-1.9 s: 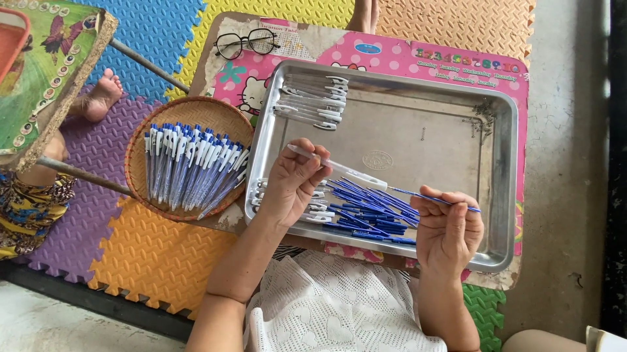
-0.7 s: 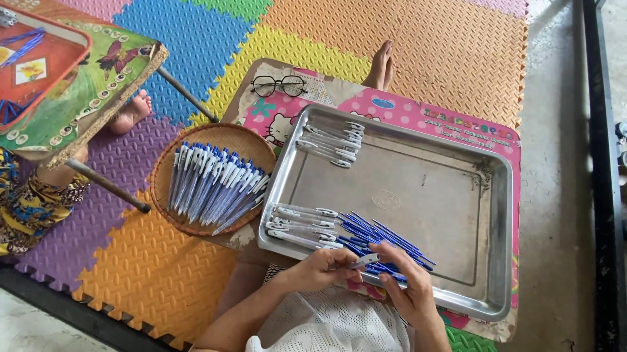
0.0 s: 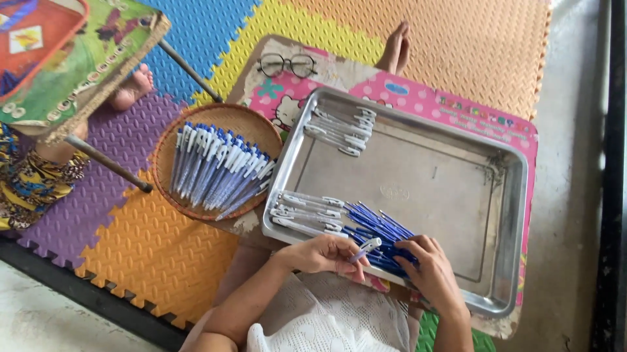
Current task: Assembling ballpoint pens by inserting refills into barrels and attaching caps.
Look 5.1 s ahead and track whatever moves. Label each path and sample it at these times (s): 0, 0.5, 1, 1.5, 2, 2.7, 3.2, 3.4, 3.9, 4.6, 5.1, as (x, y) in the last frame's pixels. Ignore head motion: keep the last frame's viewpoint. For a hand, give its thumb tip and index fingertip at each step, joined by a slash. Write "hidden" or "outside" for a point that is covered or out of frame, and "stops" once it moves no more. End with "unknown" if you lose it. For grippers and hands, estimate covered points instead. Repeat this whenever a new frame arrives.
clear pen barrel with white clip: (361, 252) (361, 254) (364, 250) (367, 243) (371, 249) (369, 252) (365, 245) (370, 234) (381, 253) (381, 261) (384, 263)
blue pen plunger cap: hidden hidden hidden (394, 260) (395, 268) (392, 260) (388, 257) (396, 250) (420, 244) (427, 250) (421, 253)
left hand: (349, 272)/(365, 265) (349, 272)/(365, 266) (351, 271)/(367, 265) (356, 261)/(371, 257) (367, 276)/(377, 260) (367, 273)/(372, 264) (367, 264)/(370, 259) (361, 244)/(374, 240) (368, 261)/(380, 258) (369, 267)/(380, 264) (370, 274)/(383, 267)
right hand: (397, 261)/(396, 245) (389, 255)/(392, 245) (402, 250)/(403, 240) (391, 260)/(391, 250) (381, 267)/(381, 262) (378, 264)/(381, 259) (383, 262)/(381, 253) (399, 255)/(392, 248) (420, 248)/(415, 240) (428, 252)/(422, 247) (414, 258)/(407, 253)

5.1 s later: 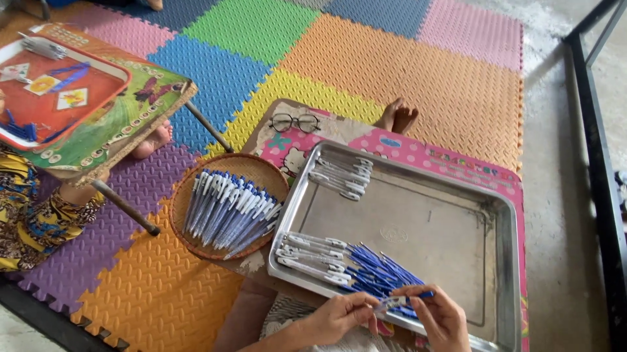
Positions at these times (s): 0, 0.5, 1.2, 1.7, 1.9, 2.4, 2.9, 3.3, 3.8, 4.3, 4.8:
clear pen barrel with white clip: (384, 305) (389, 292) (401, 299) (391, 296) (392, 296) (392, 293) (390, 281) (394, 279) (383, 291) (384, 295) (386, 304)
blue pen plunger cap: (419, 296) (426, 262) (444, 268) (431, 263) (428, 264) (421, 261) (412, 258) (413, 266) (414, 278) (415, 290) (416, 301)
left hand: (371, 316)/(383, 310) (376, 304)/(394, 298) (392, 317)/(399, 297) (381, 314)/(392, 297) (382, 316)/(392, 296) (383, 312)/(392, 295) (381, 303)/(387, 284) (384, 294)/(388, 281) (374, 298)/(387, 285) (377, 306)/(386, 291) (380, 314)/(388, 299)
right hand: (413, 301)/(406, 296) (440, 259)/(429, 246) (455, 264)/(454, 252) (436, 261)/(434, 248) (431, 261)/(427, 248) (427, 263)/(415, 251) (410, 269)/(405, 231) (379, 282)/(379, 250) (415, 284)/(385, 291) (417, 287)/(384, 292) (381, 309)/(380, 296)

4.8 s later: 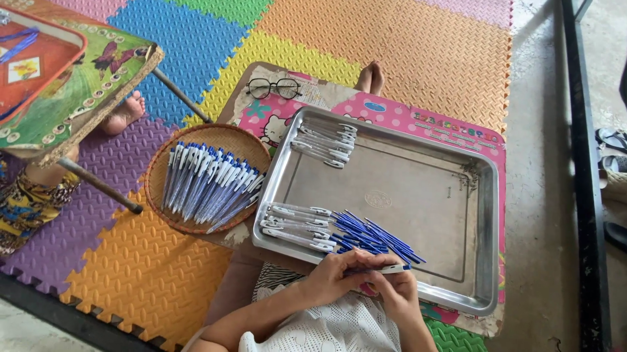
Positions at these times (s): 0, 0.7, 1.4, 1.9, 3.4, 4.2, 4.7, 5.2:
clear pen barrel with white clip: (377, 271) (390, 276) (382, 276) (354, 264) (231, 197) (233, 197) hidden hidden
left hand: (371, 281)/(379, 266) (379, 284)/(388, 267) (370, 286)/(379, 269) (351, 258)/(361, 247) (251, 196)/(259, 181) (254, 192)/(260, 178) (283, 195)/(287, 185) (358, 247)/(361, 224)
right hand: (372, 276)/(371, 264) (385, 279)/(388, 265) (410, 271)/(382, 273) (375, 282)/(389, 238) (372, 291)/(375, 262) (381, 297)/(383, 280) (411, 211)/(418, 194) (378, 244)/(375, 232)

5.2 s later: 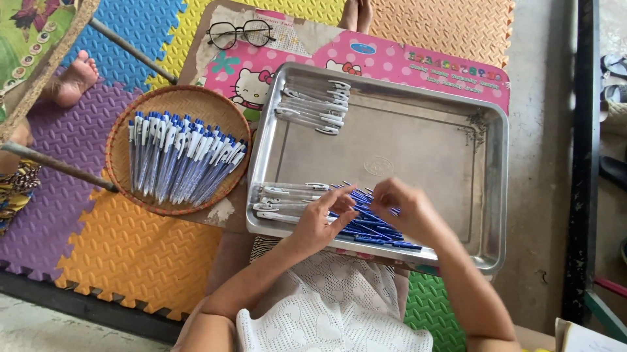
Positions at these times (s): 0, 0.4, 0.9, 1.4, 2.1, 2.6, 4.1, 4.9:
thin blue ink refill: hidden hidden hidden (399, 206) (383, 211) (406, 237) (404, 220) hidden
clear pen barrel with white clip: hidden hidden hidden hidden hidden hidden (336, 196) (325, 236)
left hand: (356, 216)/(358, 190) (346, 218)/(348, 207) (342, 214)/(344, 207) (336, 204)/(335, 196) (345, 207)/(345, 188) (377, 237)/(377, 213) (338, 200)/(341, 193) (322, 242)/(329, 232)
right hand: (378, 209)/(374, 197) (391, 215)/(389, 198) (393, 221)/(392, 215) (408, 215)/(406, 208) (394, 222)/(393, 219) (416, 235)/(398, 228) (427, 229)/(413, 215) (360, 238)/(362, 198)

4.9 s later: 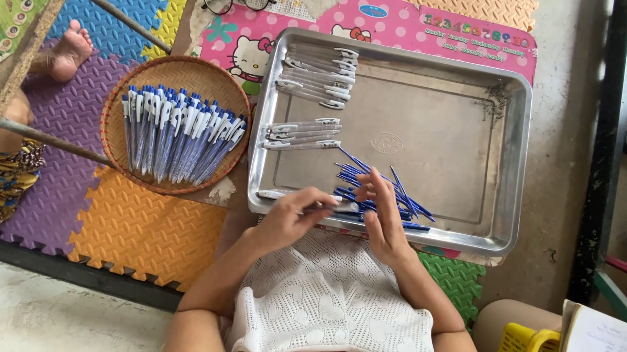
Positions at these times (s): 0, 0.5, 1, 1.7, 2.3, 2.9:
clear pen barrel with white clip: (331, 206) (264, 174) (294, 165) (314, 152) (308, 158) (342, 142)
left hand: (328, 213)/(335, 202) (263, 180)/(262, 169) (294, 167)/(294, 161) (313, 154)/(314, 149) (309, 150)/(315, 139) (338, 137)/(350, 122)
right hand: (369, 211)/(372, 169) (306, 181)/(303, 177) (370, 192)/(371, 166) (383, 186)/(379, 174) (405, 202)/(399, 193) (398, 189)/(396, 181)

